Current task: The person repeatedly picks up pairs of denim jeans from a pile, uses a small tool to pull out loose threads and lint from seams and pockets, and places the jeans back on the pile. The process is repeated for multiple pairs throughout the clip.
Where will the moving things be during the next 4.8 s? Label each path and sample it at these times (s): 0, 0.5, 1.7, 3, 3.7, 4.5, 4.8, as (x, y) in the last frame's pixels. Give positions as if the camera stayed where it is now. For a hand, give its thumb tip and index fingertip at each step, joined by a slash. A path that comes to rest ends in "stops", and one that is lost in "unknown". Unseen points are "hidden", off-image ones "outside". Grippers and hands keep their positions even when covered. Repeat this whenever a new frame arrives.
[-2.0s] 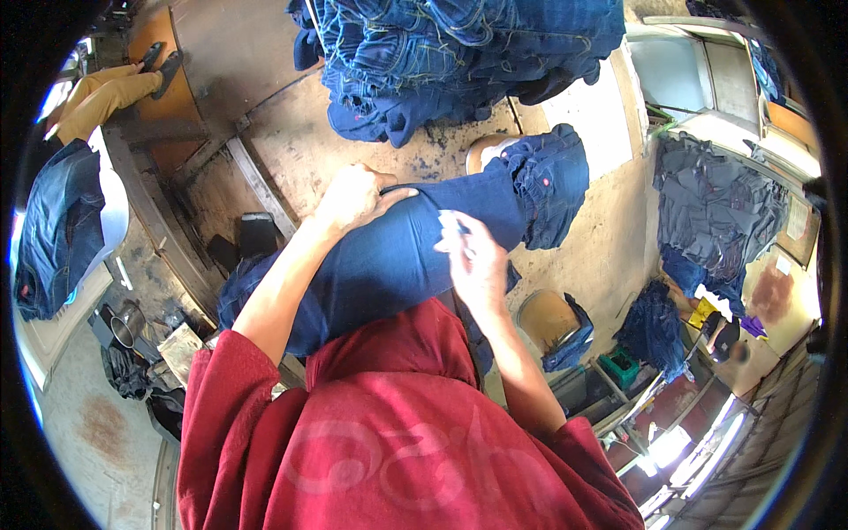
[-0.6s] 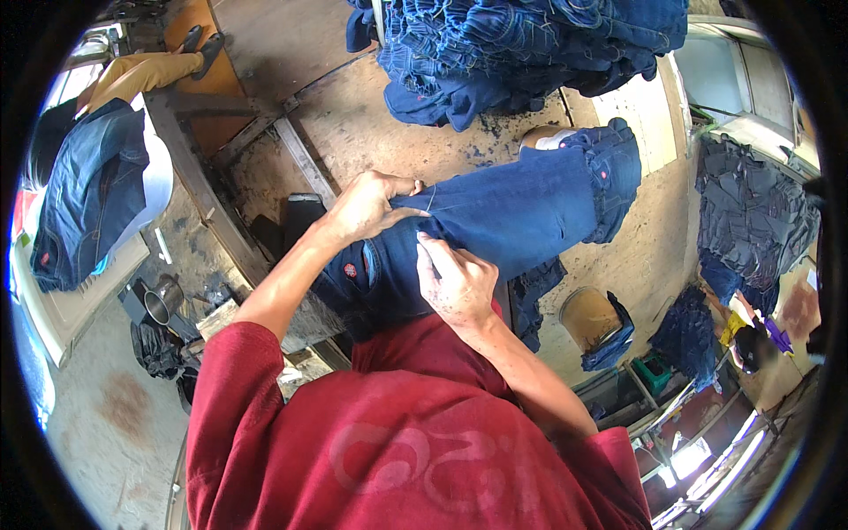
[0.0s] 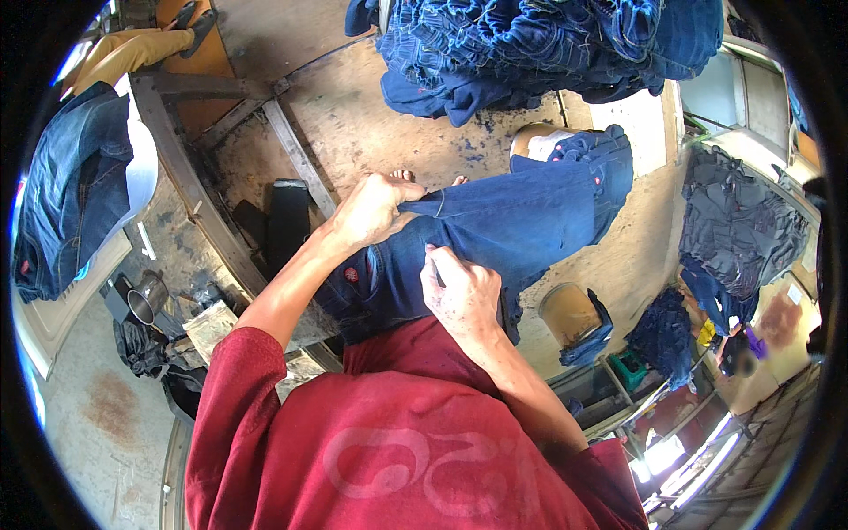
dark blue denim jeans: (461, 236) (464, 229) (467, 236) (469, 234) (445, 230) (459, 261) (453, 273)
small silver hand tool: (435, 265) (435, 252) (445, 267) (461, 266) (528, 278) (532, 302) (517, 312)
left hand: (413, 216)/(410, 202) (409, 217)/(407, 204) (408, 215)/(407, 200) (411, 211)/(404, 187) (359, 301)/(309, 295) (410, 336)/(417, 305) (398, 347)/(406, 313)
right hand: (429, 256)/(430, 252) (434, 252)/(433, 249) (441, 264)/(441, 260) (458, 265)/(457, 260) (522, 278)/(524, 262) (529, 308)/(527, 294) (513, 318)/(510, 303)

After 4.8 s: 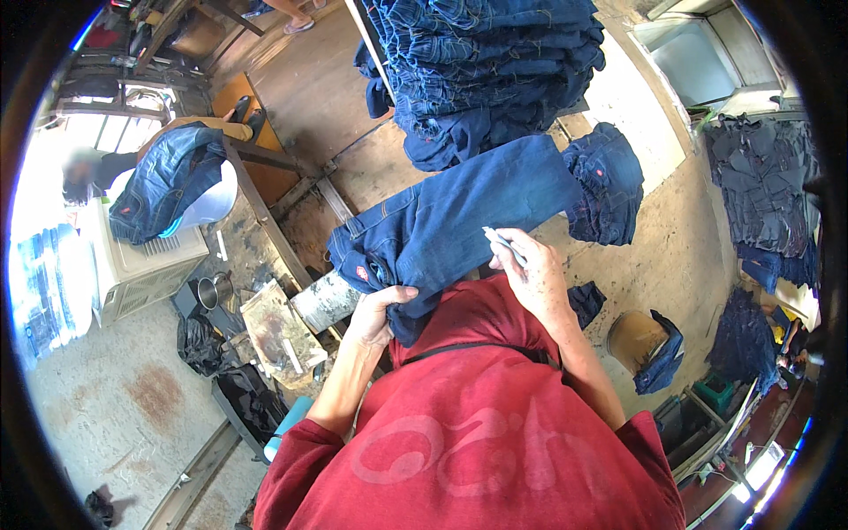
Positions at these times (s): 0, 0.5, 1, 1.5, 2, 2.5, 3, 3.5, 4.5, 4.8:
dark blue denim jeans: (444, 225) (444, 224) (437, 229) (435, 221) (431, 221) (427, 223) (426, 221) (466, 210) stops
small silver hand tool: (501, 241) (470, 271) (449, 280) (425, 272) (435, 264) (437, 256) (422, 261) (542, 188) (551, 202) (548, 209)
left hand: (406, 293)/(415, 272) (405, 298)/(407, 280) (411, 303)/(408, 283) (408, 296)/(406, 272) (411, 298)/(410, 276) (405, 298)/(403, 271) (405, 298)/(403, 270) (447, 234)/(433, 231) (515, 214)/(515, 220) (510, 220)/(513, 226)
right hand: (497, 245)/(494, 236) (466, 266)/(465, 262) (449, 275)/(462, 278) (427, 269)/(438, 271) (430, 262)/(446, 265) (441, 266)/(430, 257) (426, 264)/(419, 255) (521, 194)/(534, 180) (535, 199)/(542, 206) (533, 206)/(538, 209)

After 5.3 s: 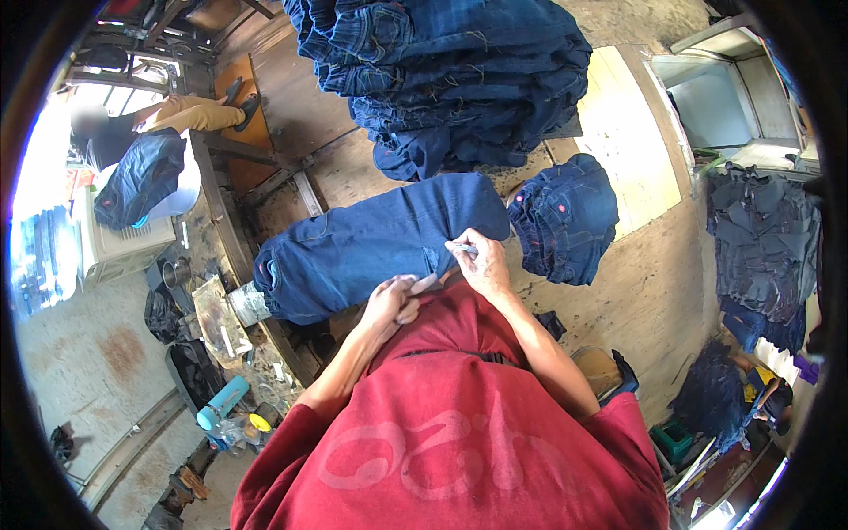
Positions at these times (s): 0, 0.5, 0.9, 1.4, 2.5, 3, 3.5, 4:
dark blue denim jeans: (378, 241) (383, 244) (384, 244) (433, 216) (365, 256) (369, 243) stops
small silver hand tool: (464, 248) (500, 253) (503, 250) (576, 160) (448, 278) (366, 263) (364, 246) (367, 252)
left hand: (399, 278)/(405, 276) (310, 214)/(305, 206) (297, 238)/(291, 223) (390, 302)/(374, 296) (274, 308)/(257, 294) (398, 188)/(370, 203) (397, 179)/(379, 187) (397, 176)/(377, 188)
right hand: (449, 245)/(456, 247) (501, 230)/(497, 249) (503, 226)/(506, 246) (560, 151)/(562, 170) (439, 280)/(445, 276) (369, 266)/(367, 256) (364, 250)/(363, 247) (371, 256)/(368, 254)

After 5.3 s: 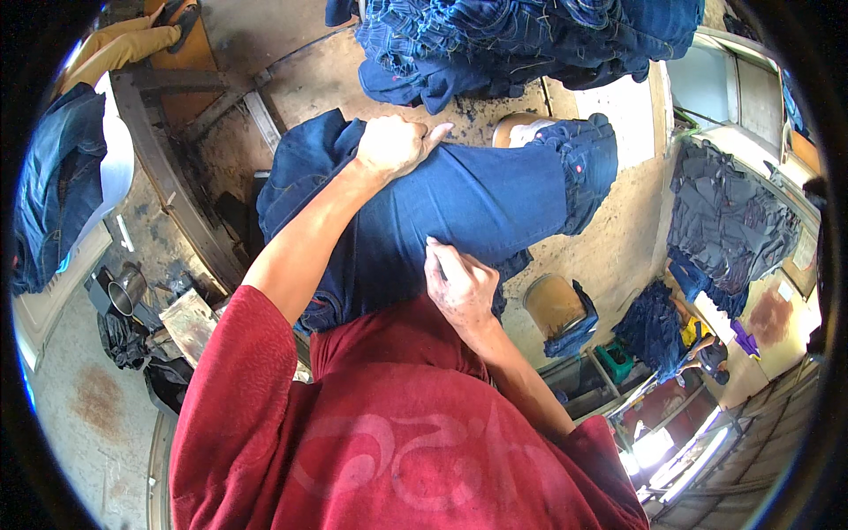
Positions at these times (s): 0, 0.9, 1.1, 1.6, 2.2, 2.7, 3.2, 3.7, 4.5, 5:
dark blue denim jeans: (417, 215) (409, 203) (409, 200) (400, 199) (397, 197) (392, 198) (382, 197) (464, 168) hidden outside
small silver hand tool: (433, 250) (472, 228) (496, 244) (490, 244) (490, 254) (481, 259) (565, 217) (628, 213) (749, 190) (565, 191)
left hand: (448, 135)/(412, 142) (390, 254)/(389, 246) (438, 274)/(427, 260) (426, 280)/(432, 287) (428, 287)/(432, 292) (409, 293)/(417, 294) (257, 206)/(256, 209) (450, 194)/(427, 164) unknown
right hand: (433, 250)/(434, 252) (470, 224)/(478, 224) (475, 240)/(475, 241) (467, 247)/(466, 242) (468, 258)/(469, 256) (463, 261)/(464, 256) (555, 199)/(543, 202) (622, 193)/(623, 198) (739, 181)/(732, 166) (559, 201)/(570, 196)

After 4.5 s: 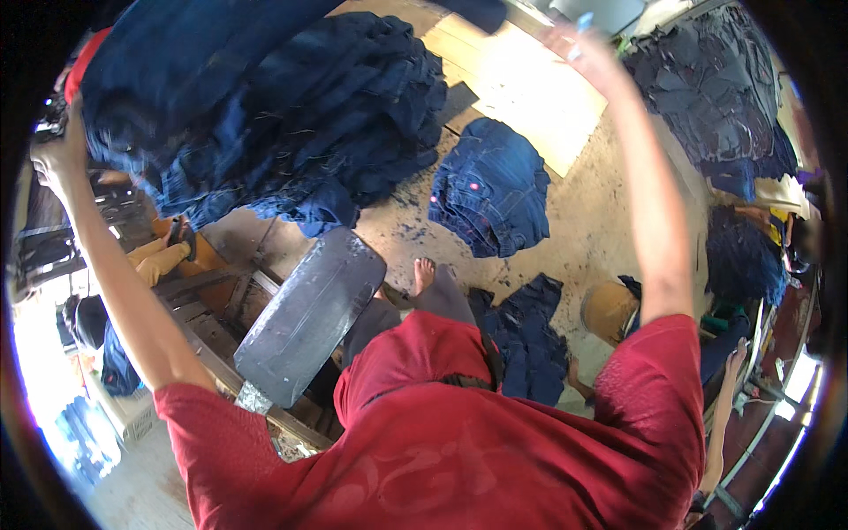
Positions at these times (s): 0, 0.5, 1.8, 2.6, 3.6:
dark blue denim jeans: (205, 53) (247, 99) hidden hidden hidden
dark blue denim jeans: (490, 185) (490, 185) (324, 315) (362, 270) (322, 320)
small silver hand tool: (583, 24) (500, 210) (424, 272) (523, 140) (408, 223)
left hand: (120, 75)/(102, 65) (155, 138)/(140, 113) (233, 360)/(234, 361) (419, 271)/(394, 228) (289, 363)/(255, 344)
right hand: (559, 32)/(546, 31) (501, 223)/(507, 211) (418, 236)/(414, 263) (470, 115)/(482, 116) (394, 231)/(414, 228)

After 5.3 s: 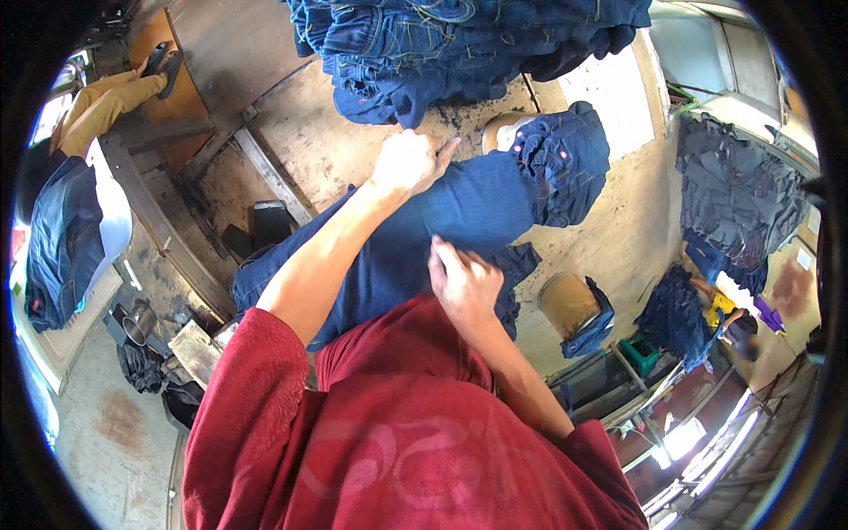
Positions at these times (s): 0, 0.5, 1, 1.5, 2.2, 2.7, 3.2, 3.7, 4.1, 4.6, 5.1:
small silver hand tool: (436, 248) (435, 238) (441, 244) (442, 233) (552, 216) (569, 188) (351, 276) (351, 266) (353, 263) stops
left hand: (457, 145)/(430, 157) (454, 143)/(429, 157) (454, 141)/(432, 155) (452, 143)/(434, 153) (317, 299)/(315, 278) (350, 254)/(330, 238) (345, 232)/(322, 215) (349, 227)/(338, 206) stops
right hand: (436, 244)/(435, 237) (436, 239)/(437, 236) (439, 235)/(441, 238) (439, 229)/(441, 231) (536, 197)/(538, 225) (552, 178)/(557, 184) (353, 270)/(348, 260) (345, 261)/(347, 259) (349, 262)/(350, 257) stops

